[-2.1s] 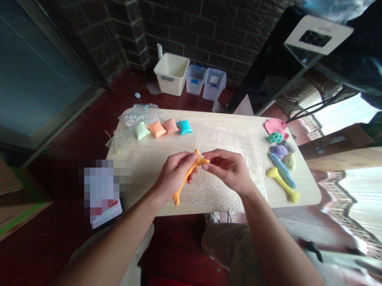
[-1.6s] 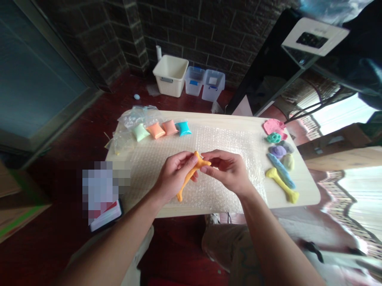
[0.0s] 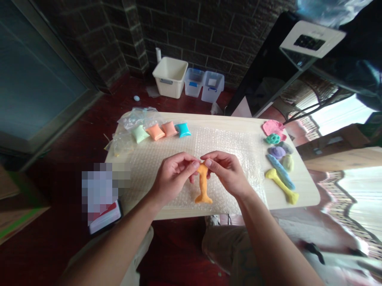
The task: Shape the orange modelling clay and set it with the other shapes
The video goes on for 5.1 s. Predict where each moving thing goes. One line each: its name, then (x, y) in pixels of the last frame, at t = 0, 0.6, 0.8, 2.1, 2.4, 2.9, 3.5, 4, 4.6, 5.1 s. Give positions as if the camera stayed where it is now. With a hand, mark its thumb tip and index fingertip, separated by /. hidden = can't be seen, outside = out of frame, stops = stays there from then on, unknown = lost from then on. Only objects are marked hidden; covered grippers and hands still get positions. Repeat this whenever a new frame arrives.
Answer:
orange bone-shaped modelling clay: (204, 183) (202, 182) (202, 183) (189, 175) (189, 177) (189, 175) (186, 175) (189, 178) (196, 171) (198, 167)
left hand: (202, 162)/(200, 166) (200, 161)/(202, 167) (199, 160)/(201, 166) (194, 157)/(201, 172) (199, 156)/(198, 162) (200, 156)/(198, 164) (197, 157)/(197, 167) (200, 160)/(202, 164) (203, 161)/(197, 158) (206, 168)/(204, 173)
right hand: (205, 161)/(201, 161) (206, 163)/(204, 165) (206, 163)/(204, 167) (206, 162)/(204, 154) (203, 163)/(203, 160) (199, 167)/(198, 162) (196, 170)/(195, 163) (200, 164)/(199, 161) (200, 163)/(198, 159) (202, 160)/(198, 159)

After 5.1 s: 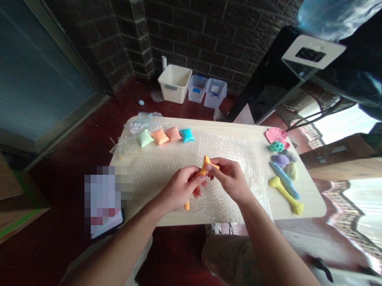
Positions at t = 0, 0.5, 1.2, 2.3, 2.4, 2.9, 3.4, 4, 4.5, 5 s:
orange bone-shaped modelling clay: (202, 173) (199, 190) (183, 162) (215, 159) (211, 163) (207, 185) (222, 211) (228, 211) (233, 187) (222, 184)
left hand: (210, 174)/(208, 180) (212, 179)/(211, 185) (190, 151)/(188, 158) (204, 162)/(205, 161) (202, 161)/(205, 158) (222, 173)/(207, 160) (248, 194)/(234, 182) (256, 198)/(243, 185) (244, 192)/(232, 183) (236, 184)/(225, 179)
right hand: (207, 166)/(202, 165) (208, 163)/(204, 167) (190, 179)/(190, 178) (217, 159)/(214, 169) (222, 162)/(220, 168) (216, 171)/(210, 169) (242, 192)/(236, 197) (255, 194)/(243, 174) (248, 188)/(242, 168) (242, 187)/(238, 194)

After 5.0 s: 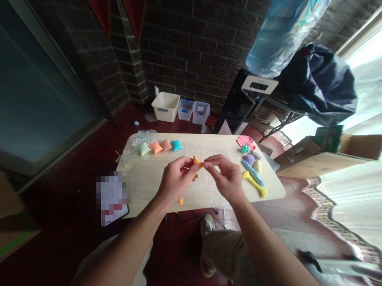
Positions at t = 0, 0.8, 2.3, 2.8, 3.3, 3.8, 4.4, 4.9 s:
orange bone-shaped modelling clay: (195, 166) (194, 163) (185, 171) (186, 172) (185, 173) stops
left hand: (202, 165)/(199, 166) (197, 166)/(199, 165) (192, 162)/(194, 162) (195, 163)/(196, 163) (194, 162)/(195, 164) (194, 163)/(195, 164) (195, 163)/(196, 164) (197, 166)/(197, 167)
right hand: (204, 164)/(203, 169) (197, 167)/(198, 166) (193, 163)/(193, 159) (195, 161)/(195, 161) (193, 163)/(195, 161) (190, 168)/(194, 161) (194, 164)/(195, 162) (192, 165)/(197, 165)

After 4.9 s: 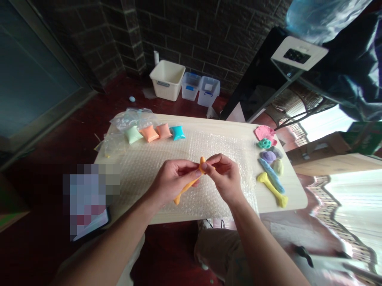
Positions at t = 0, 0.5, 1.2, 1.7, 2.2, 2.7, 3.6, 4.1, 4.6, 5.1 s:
orange bone-shaped modelling clay: (191, 182) (191, 181) (191, 183) (191, 181) (195, 164) (192, 184) (193, 188) stops
left hand: (208, 172)/(207, 170) (204, 167)/(204, 165) (207, 165)/(205, 167) (205, 166)/(206, 163) (205, 170)/(194, 163) (204, 167)/(201, 168) (206, 170)/(204, 169) (202, 164)/(203, 164) (204, 166)/(204, 165) (204, 168)/(201, 168)
right hand: (199, 167)/(206, 167) (202, 167)/(205, 163) (201, 164)/(204, 165) (201, 165)/(200, 159) (198, 165)/(199, 158) (200, 165)/(197, 162) (201, 165)/(199, 163) (197, 169)/(198, 161) (202, 165)/(200, 162) (201, 166)/(199, 164)

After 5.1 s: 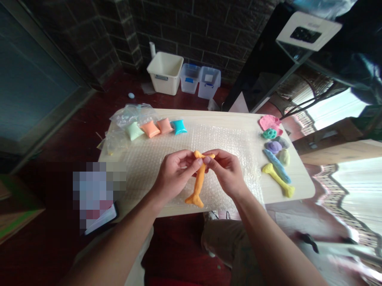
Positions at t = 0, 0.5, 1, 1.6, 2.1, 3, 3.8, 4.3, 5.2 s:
orange bone-shaped modelling clay: (199, 180) (200, 182) (204, 185) (207, 161) (204, 159) (189, 176) (186, 178) (189, 177) (191, 170)
left hand: (207, 161)/(204, 161) (208, 165)/(202, 163) (208, 163)/(203, 162) (207, 164)/(204, 158) (205, 167)/(203, 150) (204, 159)/(203, 166) (204, 159)/(204, 164) (206, 160)/(205, 162) (205, 162)/(202, 159)
right hand: (203, 159)/(202, 157) (203, 160)/(202, 162) (205, 161)/(206, 165) (210, 166)/(212, 157) (208, 167)/(212, 155) (204, 168)/(202, 157) (205, 171)/(204, 155) (204, 168)/(203, 152) (201, 166)/(200, 155)

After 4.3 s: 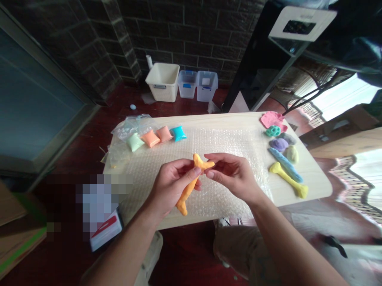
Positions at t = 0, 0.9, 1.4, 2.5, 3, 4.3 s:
orange bone-shaped modelling clay: (190, 186) (193, 178) (195, 175) (206, 186) (192, 195) (197, 190)
left hand: (206, 167)/(206, 168) (206, 169)/(203, 166) (207, 169)/(204, 166) (212, 184)/(213, 191) (214, 180)/(216, 191) (204, 161)/(203, 163)
right hand: (205, 175)/(203, 158) (202, 172)/(201, 161) (203, 174)/(201, 162) (205, 180)/(200, 173) (206, 176)/(207, 183) (209, 166)/(205, 163)

